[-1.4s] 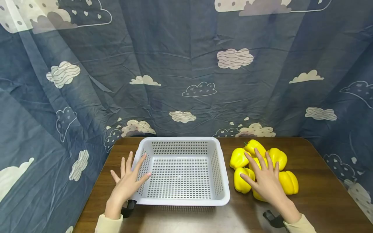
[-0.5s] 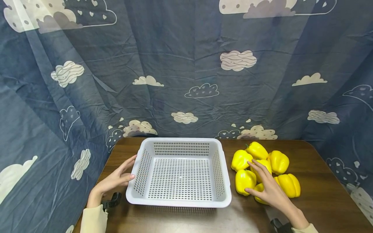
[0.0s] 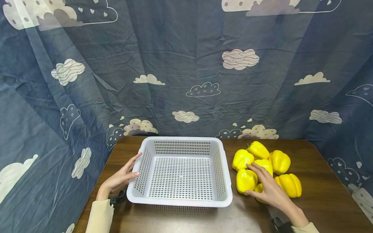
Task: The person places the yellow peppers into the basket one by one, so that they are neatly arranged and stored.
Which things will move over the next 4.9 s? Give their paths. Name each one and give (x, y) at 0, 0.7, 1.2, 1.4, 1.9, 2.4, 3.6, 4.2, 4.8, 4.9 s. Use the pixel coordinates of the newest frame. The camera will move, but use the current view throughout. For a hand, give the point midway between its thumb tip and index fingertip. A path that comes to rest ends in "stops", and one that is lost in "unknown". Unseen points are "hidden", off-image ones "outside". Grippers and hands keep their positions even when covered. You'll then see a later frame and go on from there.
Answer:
yellow bell pepper: (247, 181) (246, 181) (245, 181) (244, 179) (244, 172) (234, 163) (193, 159) (181, 157) (169, 158) (167, 158)
right hand: (251, 177) (249, 180) (249, 181) (249, 179) (248, 172) (240, 163) (198, 158) (186, 156) (174, 157) (172, 157)

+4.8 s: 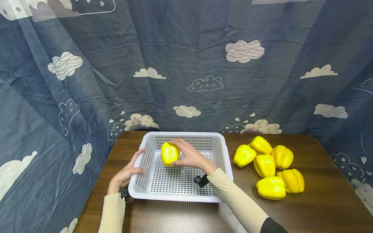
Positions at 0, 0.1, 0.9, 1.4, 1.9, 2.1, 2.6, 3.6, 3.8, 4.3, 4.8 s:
yellow bell pepper: (170, 154) (169, 154) (161, 157) stops
right hand: (175, 153) (174, 153) (166, 155) (165, 155) (162, 155) (163, 154) (168, 152) (187, 147) (194, 145) (208, 144) (226, 144)

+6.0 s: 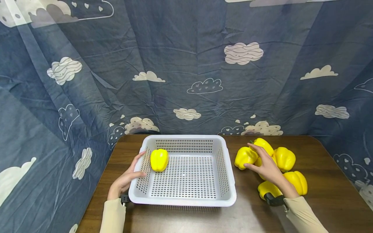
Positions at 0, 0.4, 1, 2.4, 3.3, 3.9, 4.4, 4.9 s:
yellow bell pepper: (245, 158) (245, 158) (242, 158) (241, 158) (246, 154) (234, 149) (221, 149) (202, 150)
right hand: (250, 153) (251, 155) (248, 157) (247, 158) (252, 155) (241, 149) (229, 150) (210, 151)

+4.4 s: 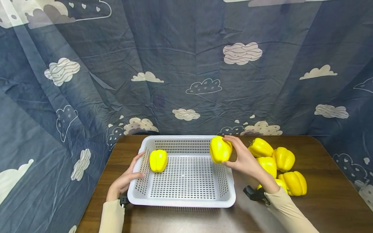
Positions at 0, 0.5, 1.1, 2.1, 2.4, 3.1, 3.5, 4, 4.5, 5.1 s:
yellow bell pepper: (220, 150) (201, 151) (188, 153) (179, 156) (178, 157) (175, 159) stops
right hand: (228, 150) (209, 152) (196, 153) (186, 156) (184, 156) (181, 159) (180, 160) (180, 157) (183, 151) (197, 150)

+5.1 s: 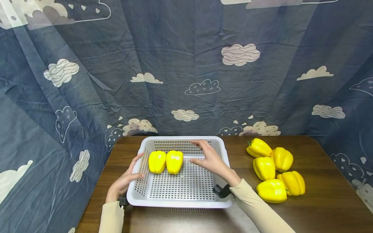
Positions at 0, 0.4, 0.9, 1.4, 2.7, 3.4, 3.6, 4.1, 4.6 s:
right hand: (196, 150) (207, 151) (224, 153) (236, 162) (273, 185) (281, 191) (280, 192) (278, 190) (272, 189)

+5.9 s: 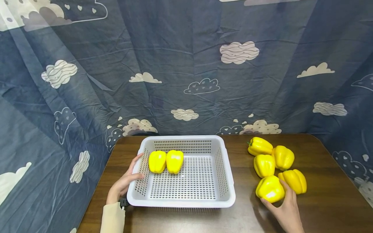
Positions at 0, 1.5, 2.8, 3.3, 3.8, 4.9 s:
yellow bell pepper: (270, 189) (247, 171) (212, 163) (199, 157) (194, 155) (190, 155)
right hand: (276, 188) (252, 171) (219, 162) (205, 156) (200, 154) (196, 154)

